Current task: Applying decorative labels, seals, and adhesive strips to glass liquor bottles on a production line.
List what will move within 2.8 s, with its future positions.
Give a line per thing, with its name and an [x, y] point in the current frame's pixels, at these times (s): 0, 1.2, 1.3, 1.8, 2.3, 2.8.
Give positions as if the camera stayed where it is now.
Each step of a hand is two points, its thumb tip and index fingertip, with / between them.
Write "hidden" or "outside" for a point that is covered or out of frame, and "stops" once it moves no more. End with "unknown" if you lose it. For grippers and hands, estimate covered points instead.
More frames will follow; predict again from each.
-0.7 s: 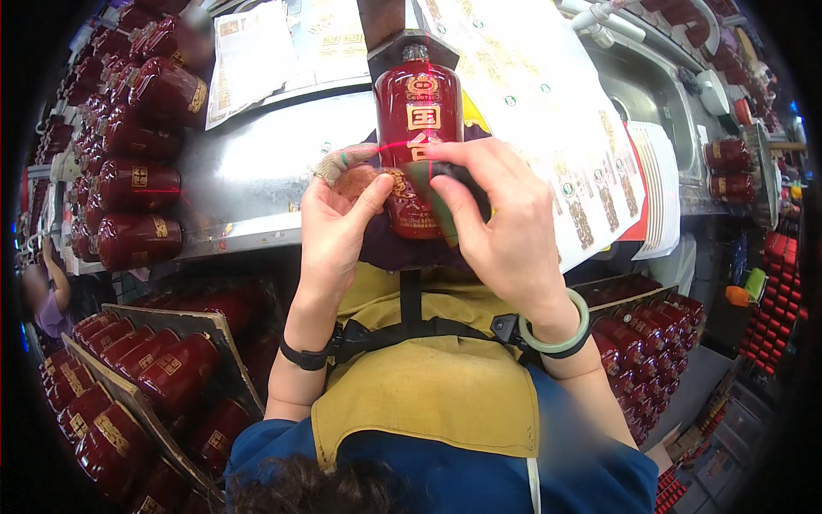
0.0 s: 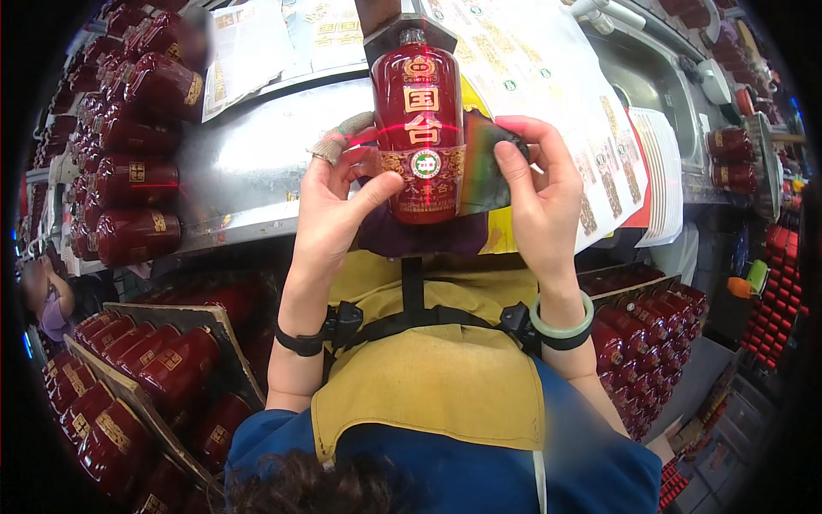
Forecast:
dark green squeegee card: [485, 164] [468, 206] [469, 204] [474, 197] [471, 188] [472, 188]
left hand: [393, 170]/[367, 118] [432, 294]/[414, 189] [425, 292]/[406, 193] [423, 250]/[396, 152] [381, 147]/[396, 126] [381, 148]/[399, 127]
right hand: [501, 146]/[499, 128] [467, 255]/[452, 240] [475, 252]/[462, 243] [431, 235]/[482, 119] [416, 235]/[472, 116] [417, 235]/[471, 117]

